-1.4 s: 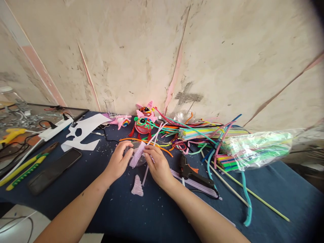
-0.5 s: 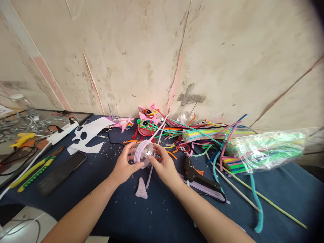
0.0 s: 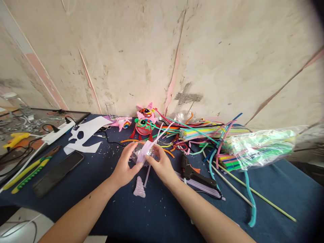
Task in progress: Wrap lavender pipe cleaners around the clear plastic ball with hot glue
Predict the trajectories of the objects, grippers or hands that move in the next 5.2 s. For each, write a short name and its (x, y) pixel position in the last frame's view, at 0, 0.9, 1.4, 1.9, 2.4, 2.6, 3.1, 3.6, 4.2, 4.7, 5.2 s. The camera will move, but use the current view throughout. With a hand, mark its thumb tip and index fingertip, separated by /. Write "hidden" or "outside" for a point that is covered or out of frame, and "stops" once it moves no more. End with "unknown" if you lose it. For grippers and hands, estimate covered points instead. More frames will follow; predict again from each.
clear plastic ball wrapped with lavender pipe cleaners: (142, 153) (145, 155) (148, 156) (161, 151) (155, 155) (154, 157) (147, 160) (139, 166) (138, 166) (141, 157) (142, 159)
left hand: (140, 161)/(138, 144) (139, 161)/(140, 146) (127, 148)/(130, 150) (128, 147)/(127, 155) (119, 143)/(120, 152) (117, 140)/(118, 155) (122, 145)/(124, 153) (124, 148)/(128, 155) (130, 145)/(132, 153) (137, 154)/(138, 147) (138, 160)/(137, 148)
right hand: (145, 156)/(150, 146) (151, 149)/(149, 146) (161, 143)/(147, 144) (176, 139)/(155, 144) (171, 144)/(150, 147) (169, 145)/(150, 145) (163, 149)/(145, 147) (152, 160)/(145, 149) (143, 171)/(140, 149) (147, 158)/(146, 145) (141, 166)/(146, 146)

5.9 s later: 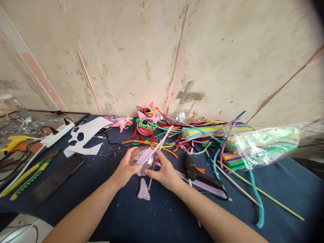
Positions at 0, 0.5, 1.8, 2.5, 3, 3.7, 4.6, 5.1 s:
left hand: (141, 166)/(140, 148) (136, 156)/(139, 146) (138, 157)/(136, 146) (143, 166)/(136, 144) (146, 167)/(137, 145) stops
right hand: (144, 171)/(148, 147) (146, 168)/(149, 146) (147, 168)/(151, 144) (155, 156)/(155, 156) (152, 158)/(154, 159) (151, 159)/(155, 158) (163, 148)/(161, 155) (147, 165)/(150, 147)

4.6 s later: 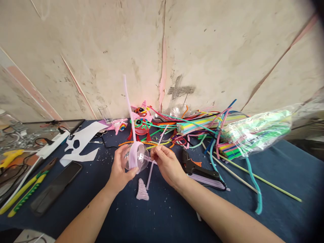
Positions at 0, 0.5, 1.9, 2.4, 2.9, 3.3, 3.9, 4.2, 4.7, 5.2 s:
left hand: (138, 166)/(128, 147) (141, 167)/(130, 149) (140, 168)/(133, 149) stops
right hand: (155, 148)/(154, 155) (142, 166)/(144, 148) (143, 165)/(144, 150) (143, 160)/(146, 150) (143, 159)/(147, 152) (143, 161)/(147, 153) stops

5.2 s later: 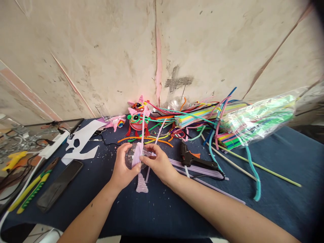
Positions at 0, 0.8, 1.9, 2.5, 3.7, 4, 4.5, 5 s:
clear plastic ball wrapped with lavender pipe cleaners: (136, 157) (137, 156) (131, 151) (122, 149) (128, 150) (129, 151) (131, 151) (132, 151)
black hot glue gun: (194, 160) (194, 160) (194, 160) (194, 160) (153, 175) (154, 174) (155, 175) (156, 172)
left hand: (137, 162)/(131, 146) (139, 166)/(133, 143) (134, 159)/(123, 142) (122, 155)/(112, 138) (131, 162)/(120, 140) (133, 163)/(122, 140) stops
right hand: (141, 157)/(144, 148) (142, 156)/(145, 147) (148, 144)/(151, 152) (198, 133)/(197, 133) (154, 177)/(154, 178) (155, 175)/(153, 176) (156, 176)/(155, 175) (158, 174)/(156, 174)

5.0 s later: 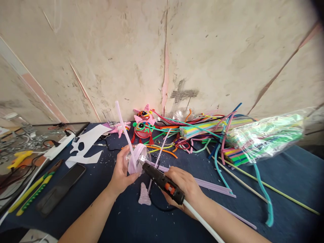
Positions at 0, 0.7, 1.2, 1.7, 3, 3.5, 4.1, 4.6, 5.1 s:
black hot glue gun: (163, 184) (163, 181) (164, 183) (164, 184) (195, 171) (198, 175) stops
left hand: (139, 172)/(129, 148) (141, 173)/(130, 147) (142, 173)/(131, 148) (141, 172)/(131, 148) (137, 166)/(127, 146) (139, 170)/(132, 152) stops
right hand: (164, 186)/(162, 185) (165, 184)/(164, 184) (166, 185)/(165, 185) (166, 185)/(166, 186) (203, 174)/(194, 167) (145, 165)/(143, 159) (142, 159)/(145, 160) (142, 160)/(145, 162) (143, 165)/(147, 154)

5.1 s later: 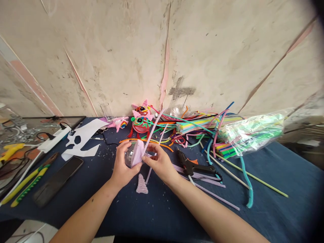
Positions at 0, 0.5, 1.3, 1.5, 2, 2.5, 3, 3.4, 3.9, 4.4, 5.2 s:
left hand: (139, 161)/(131, 144) (139, 161)/(133, 145) (138, 159)/(134, 145) (140, 161)/(134, 145) (139, 161)/(134, 144) (138, 159)/(132, 144) (130, 149)/(127, 142) (139, 160)/(131, 144) stops
right hand: (142, 156)/(145, 147) (143, 156)/(145, 148) (145, 153)/(147, 149) (145, 153)/(147, 148) (145, 152)/(146, 149) (153, 148)/(151, 149) (158, 145)/(156, 142) (143, 157)/(146, 148) (144, 158)/(147, 149) stops

